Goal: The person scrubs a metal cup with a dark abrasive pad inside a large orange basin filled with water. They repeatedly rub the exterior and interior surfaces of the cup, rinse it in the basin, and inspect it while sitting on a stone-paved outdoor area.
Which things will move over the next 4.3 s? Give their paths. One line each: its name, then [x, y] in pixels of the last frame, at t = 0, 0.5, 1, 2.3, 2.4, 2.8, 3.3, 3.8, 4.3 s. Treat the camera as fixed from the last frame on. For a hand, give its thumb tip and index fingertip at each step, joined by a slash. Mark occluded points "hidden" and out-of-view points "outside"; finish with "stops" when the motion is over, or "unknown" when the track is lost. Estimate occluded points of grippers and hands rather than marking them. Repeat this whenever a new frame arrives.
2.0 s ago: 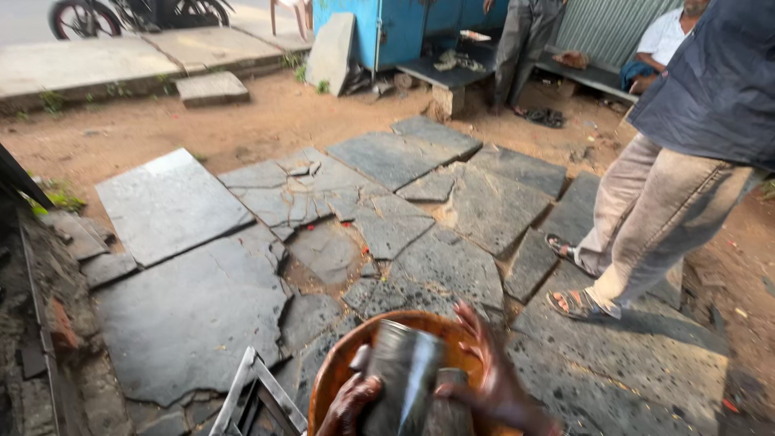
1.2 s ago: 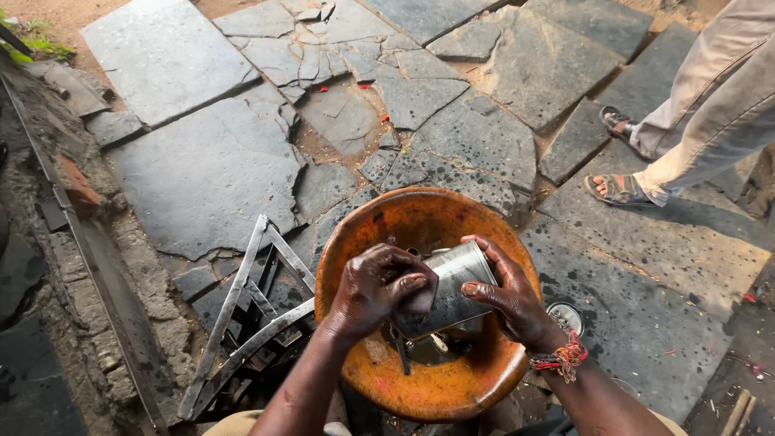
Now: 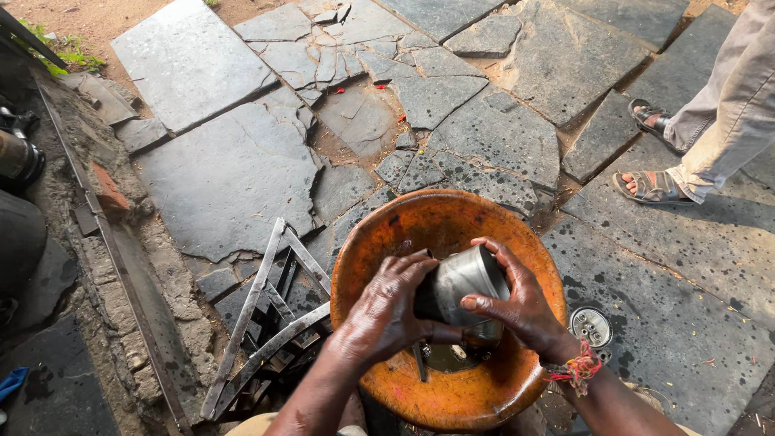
metal cup: [465, 287] [467, 318] [452, 313] [457, 296] [455, 274] [403, 260] [410, 234] stops
dark abrasive pad: [429, 297] [452, 385] [418, 380] [453, 360] [436, 340] [375, 268] [444, 257] [417, 243] [413, 227]
left hand: [450, 342]/[432, 257] [454, 380]/[441, 292] [431, 362]/[436, 283] [452, 347]/[445, 254] [470, 330]/[427, 232] [374, 266]/[405, 242] [429, 253]/[418, 225] [400, 237]/[400, 226] [411, 226]/[394, 204]
right hand: [468, 304]/[473, 244] [462, 353]/[456, 264] [459, 346]/[467, 250] [455, 337]/[442, 248] [434, 312]/[442, 232] [462, 311]/[440, 249] [435, 269]/[452, 223] [418, 292]/[461, 224] [416, 290]/[461, 224]

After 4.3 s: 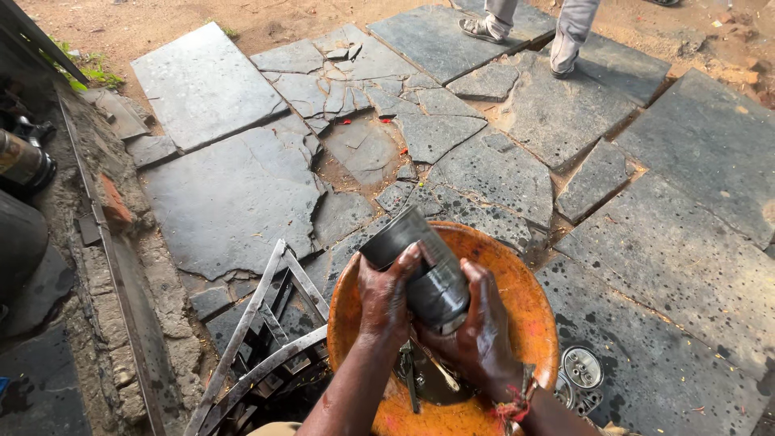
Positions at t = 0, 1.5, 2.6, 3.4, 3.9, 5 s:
metal cup: [418, 269] [408, 279] [420, 275] [411, 294] [414, 291] [456, 299]
dark abrasive pad: [418, 260] hidden [421, 293] [380, 271] [404, 276] hidden
left hand: [416, 259]/[400, 237] [360, 264]/[394, 261] [409, 280]/[406, 259] [374, 267]/[367, 241] [402, 275]/[390, 259] [458, 287]/[449, 263]
right hand: [417, 322]/[464, 260] [436, 324]/[449, 283] [444, 319]/[443, 271] [414, 350]/[450, 284] [421, 334]/[454, 272] [463, 278]/[475, 245]

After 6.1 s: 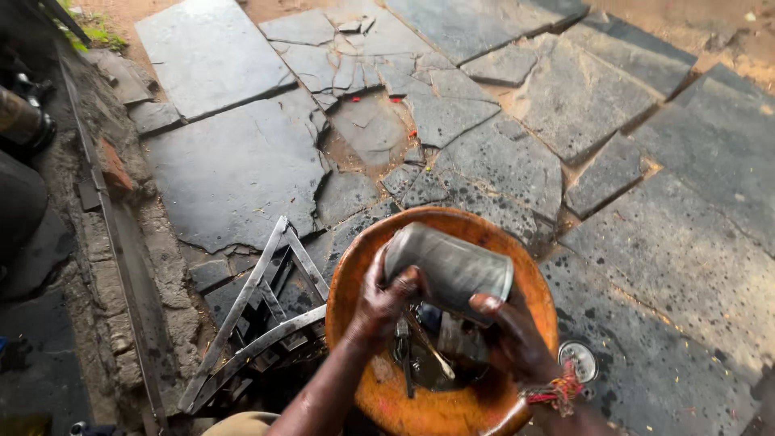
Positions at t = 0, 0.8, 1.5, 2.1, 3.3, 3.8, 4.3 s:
metal cup: [448, 272] [431, 286] [423, 297] [439, 266] [420, 278] [427, 267] [426, 280]
dark abrasive pad: [412, 288] [381, 247] [385, 239] [375, 262] hidden hidden hidden
left hand: [415, 273]/[408, 240] [376, 249]/[387, 228] [390, 240]/[393, 234] [366, 266]/[390, 235] [390, 250]/[395, 242] [391, 246]/[389, 230] [385, 249]/[387, 222]
right hand: [483, 297]/[472, 277] [426, 337]/[483, 272] [429, 348]/[464, 283] [430, 319]/[485, 261] [437, 301]/[465, 271] [461, 289]/[454, 270] [427, 336]/[461, 271]

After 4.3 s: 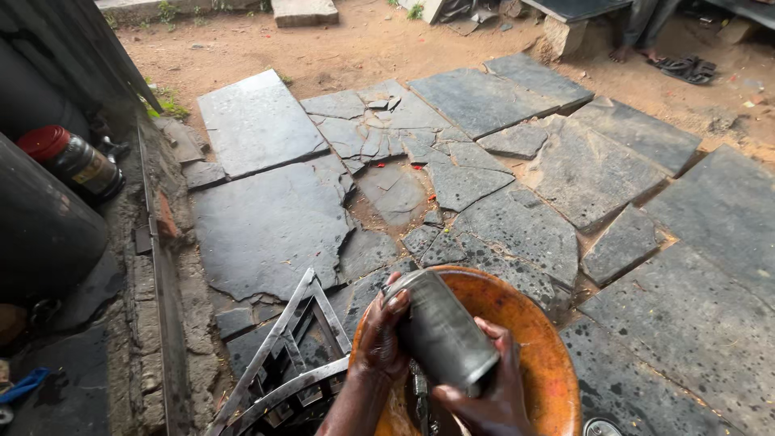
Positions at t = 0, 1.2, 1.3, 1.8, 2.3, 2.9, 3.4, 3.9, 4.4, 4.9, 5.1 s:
metal cup: [441, 332] [438, 347] [434, 355] [440, 340] [445, 339] [445, 358] [448, 359] [430, 330] [443, 321] [450, 312] [433, 315]
dark abrasive pad: hidden hidden hidden hidden [398, 327] [396, 322] [382, 343] [408, 328] [424, 327] [443, 344] [416, 342]
left hand: [404, 299]/[404, 272] [396, 315]/[409, 267] [390, 317]/[411, 265] [396, 309]/[411, 267] [398, 310]/[407, 265] [405, 306]/[409, 265] [382, 320]/[422, 272] [415, 310]/[387, 276] [425, 317]/[398, 267] [444, 326]/[444, 295] [430, 328]/[426, 292]
right hand: [440, 389]/[475, 326] [455, 407]/[466, 344] [468, 402]/[455, 349] [447, 402]/[462, 349] [432, 397]/[491, 328] [449, 417]/[486, 334] [484, 379]/[472, 341] [425, 379]/[483, 330] [441, 374]/[483, 325] [433, 371]/[495, 322] [442, 407]/[476, 331]

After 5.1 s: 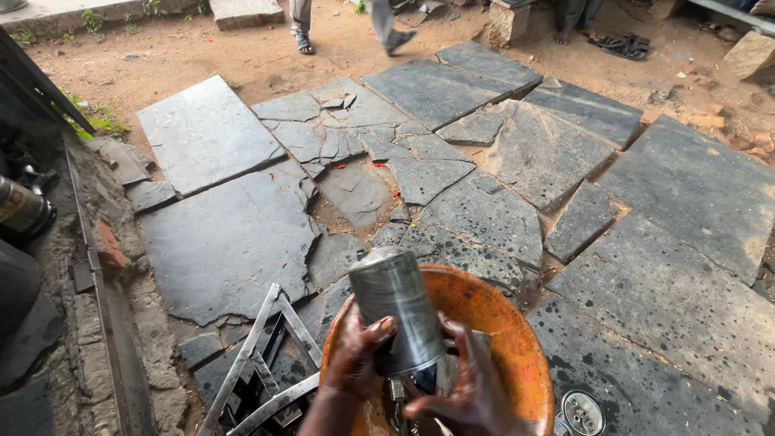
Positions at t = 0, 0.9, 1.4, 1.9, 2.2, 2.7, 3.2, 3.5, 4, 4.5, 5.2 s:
metal cup: [397, 311] [456, 342] [452, 343] [437, 310] [400, 323] [392, 330] [414, 333] [425, 344] [427, 368] [447, 353] [451, 351]
dark abrasive pad: [383, 340] [403, 375] [415, 394] [375, 328] [372, 323] [367, 316] [362, 308] [367, 321] [382, 321] [393, 321] hidden
left hand: [394, 325]/[390, 288] [476, 406]/[431, 335] [416, 374]/[443, 348] [421, 357]/[373, 273] [383, 313]/[354, 275] [350, 310]/[342, 268] [384, 335]/[365, 267] [386, 337]/[370, 275] [393, 346]/[394, 314] [427, 356]/[417, 309] [413, 318]/[403, 300]
right hand: [414, 403]/[442, 321] [448, 332]/[466, 294] [479, 301]/[456, 295] [474, 330]/[464, 274] [404, 374]/[437, 313] [400, 390]/[435, 321] [433, 390]/[450, 323] [436, 404]/[463, 320] [449, 394]/[454, 335] [460, 350]/[463, 327] [456, 366]/[457, 321]

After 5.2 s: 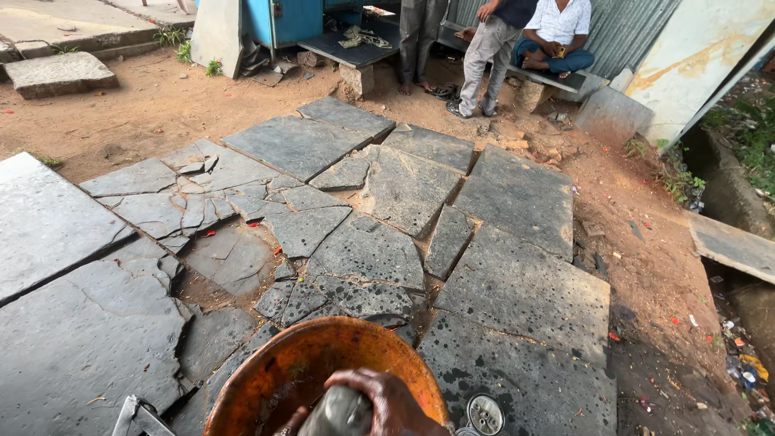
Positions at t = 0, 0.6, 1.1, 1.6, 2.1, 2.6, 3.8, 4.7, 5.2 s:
metal cup: [337, 414] outside [340, 300] [326, 340] [221, 397] [223, 385] [201, 397] [224, 398] [268, 413]
black wet rag: hidden hidden hidden hidden hidden hidden [319, 378] outside [336, 369]
left hand: [295, 391]/[283, 374] [257, 365]/[259, 365] [259, 364]/[266, 369] [280, 389]/[283, 368] [188, 421]/[214, 392] [148, 423]/[172, 402] [164, 398]/[204, 373] [179, 399]/[232, 373] [248, 399]/[271, 384]
right hand: [334, 433]/[332, 382] outside/[331, 422] [383, 356]/[376, 347] [366, 362]/[349, 360] outside outside/[311, 426] [333, 405]/[344, 391] [327, 426]/[325, 422] [335, 350]/[326, 347]

